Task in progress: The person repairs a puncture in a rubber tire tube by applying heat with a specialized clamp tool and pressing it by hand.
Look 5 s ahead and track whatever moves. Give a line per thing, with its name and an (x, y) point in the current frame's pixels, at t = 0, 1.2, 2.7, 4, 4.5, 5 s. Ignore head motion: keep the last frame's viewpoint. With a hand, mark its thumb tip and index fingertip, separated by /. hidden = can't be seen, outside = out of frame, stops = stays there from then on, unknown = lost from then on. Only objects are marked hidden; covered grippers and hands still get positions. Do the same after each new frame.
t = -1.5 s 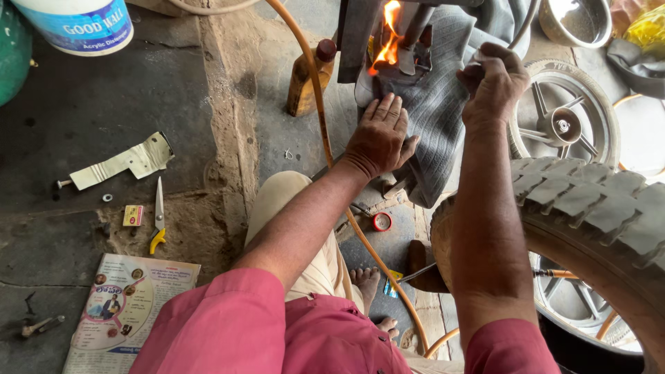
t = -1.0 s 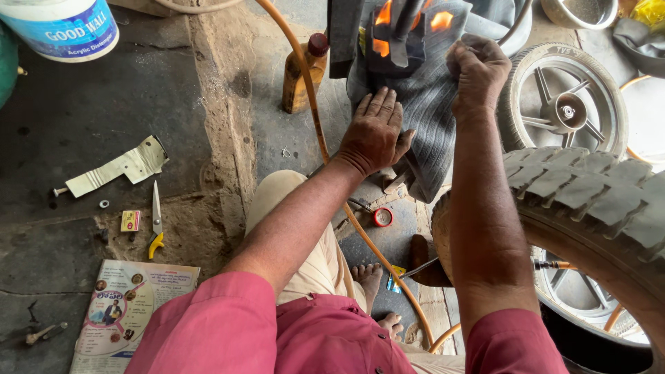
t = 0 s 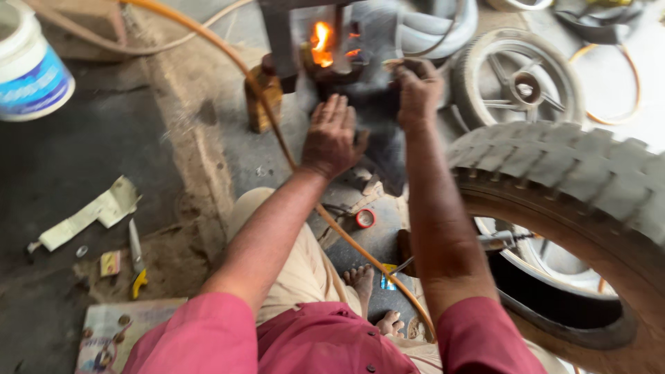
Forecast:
small paper scrap: (393, 63) (394, 82) (394, 85) (391, 87) (410, 74) (387, 50)
right hand: (398, 66)/(398, 58) (400, 85)/(399, 83) (401, 88)/(400, 84) (397, 91)/(396, 88) (409, 77)/(412, 61) (395, 51)/(398, 51)

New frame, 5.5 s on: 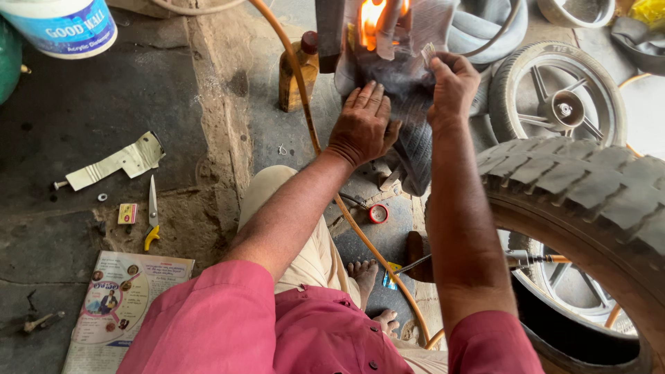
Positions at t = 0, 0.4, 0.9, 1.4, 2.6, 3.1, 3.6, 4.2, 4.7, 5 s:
small paper scrap: (428, 52) (413, 93) hidden hidden hidden hidden hidden hidden hidden hidden
left hand: (397, 119)/(383, 96) (403, 127)/(398, 90) (403, 119)/(401, 87) (403, 118)/(397, 86) (403, 115)/(394, 84) stops
right hand: (434, 59)/(435, 54) (421, 99)/(423, 98) (414, 112)/(417, 107) stops

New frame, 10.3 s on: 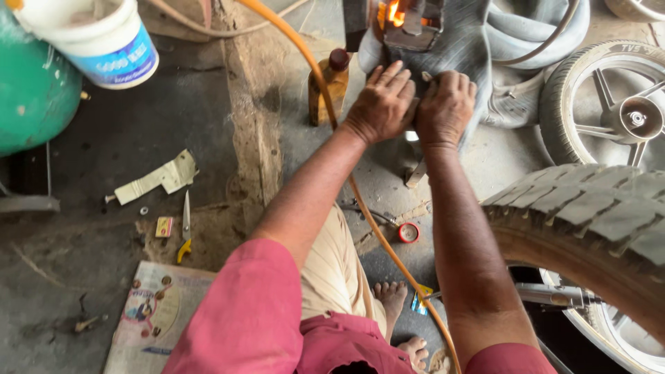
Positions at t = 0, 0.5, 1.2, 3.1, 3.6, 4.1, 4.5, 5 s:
orange air hose: (351, 179) (351, 179) (351, 179) hidden hidden (275, 91) (299, 142) (320, 178)
small paper scrap: (427, 77) (431, 73) (435, 79) (445, 91) stops
left hand: (411, 98)/(410, 80) (387, 96)/(373, 97) outside (268, 196)/(262, 173) (267, 196)/(261, 173) (268, 193)/(257, 171) (266, 195)/(261, 171) (258, 189)/(247, 183)

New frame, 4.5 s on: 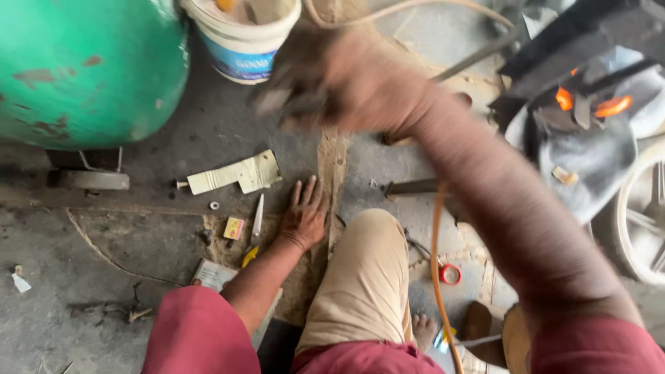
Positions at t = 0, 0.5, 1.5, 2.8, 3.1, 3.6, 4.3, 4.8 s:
orange air hose: (437, 213) (388, 217) (363, 196) (376, 244) stops
left hand: (325, 217)/(325, 192) (311, 205)/(300, 195) (288, 69)/(258, 58) outside outside outside outside outside
right hand: (331, 114)/(306, 91) (273, 214)/(265, 208) (461, 355)/(463, 344) (438, 353)/(441, 341) stops

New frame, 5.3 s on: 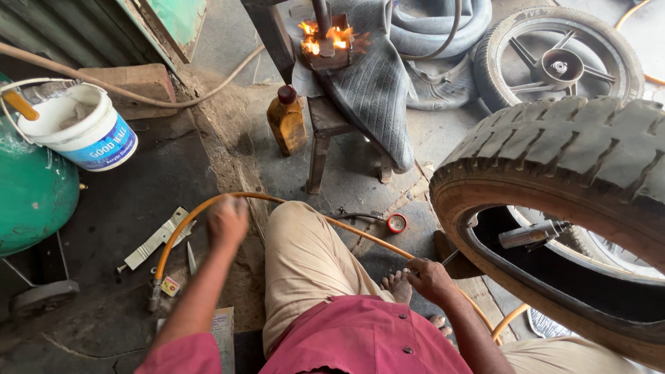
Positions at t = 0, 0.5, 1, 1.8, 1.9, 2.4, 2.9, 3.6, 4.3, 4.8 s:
grey rubber inner tube: (372, 79) (372, 79) (372, 79) (372, 79) (372, 79) (359, 77) (359, 81) (359, 77) stops
left hand: (238, 200)/(234, 207) (260, 248)/(258, 234) (261, 249)/(259, 233) (260, 188)/(256, 185) (278, 168)/(271, 163) (333, 132)/(312, 129) (329, 133)/(317, 132) (329, 135)/(318, 137) (329, 137)/(320, 137) (324, 136)/(314, 134)
right hand: (408, 275)/(408, 265) (408, 277)/(408, 266) (408, 276)/(409, 267) (408, 275)/(408, 265) (408, 274)/(408, 264) (406, 273)/(409, 267) (403, 268)/(404, 259) (408, 92)/(386, 102) (409, 97)/(391, 105) (404, 100)/(382, 107)

